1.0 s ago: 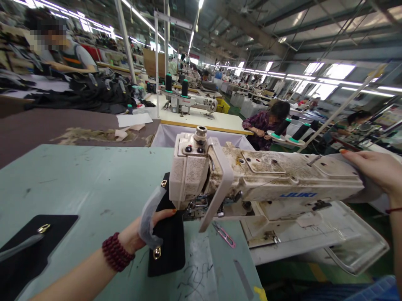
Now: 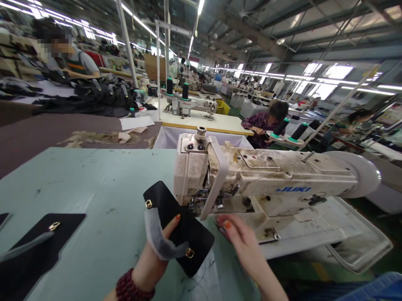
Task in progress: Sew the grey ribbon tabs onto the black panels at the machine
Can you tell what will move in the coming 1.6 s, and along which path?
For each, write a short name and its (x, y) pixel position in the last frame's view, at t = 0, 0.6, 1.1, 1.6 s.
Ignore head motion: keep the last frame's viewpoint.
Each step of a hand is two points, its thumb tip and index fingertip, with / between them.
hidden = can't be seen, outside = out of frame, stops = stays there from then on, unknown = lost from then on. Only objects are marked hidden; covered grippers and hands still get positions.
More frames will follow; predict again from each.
right hand: (230, 221)/(225, 217) (194, 218)/(201, 232) (193, 217)/(196, 232) (189, 219)/(188, 234)

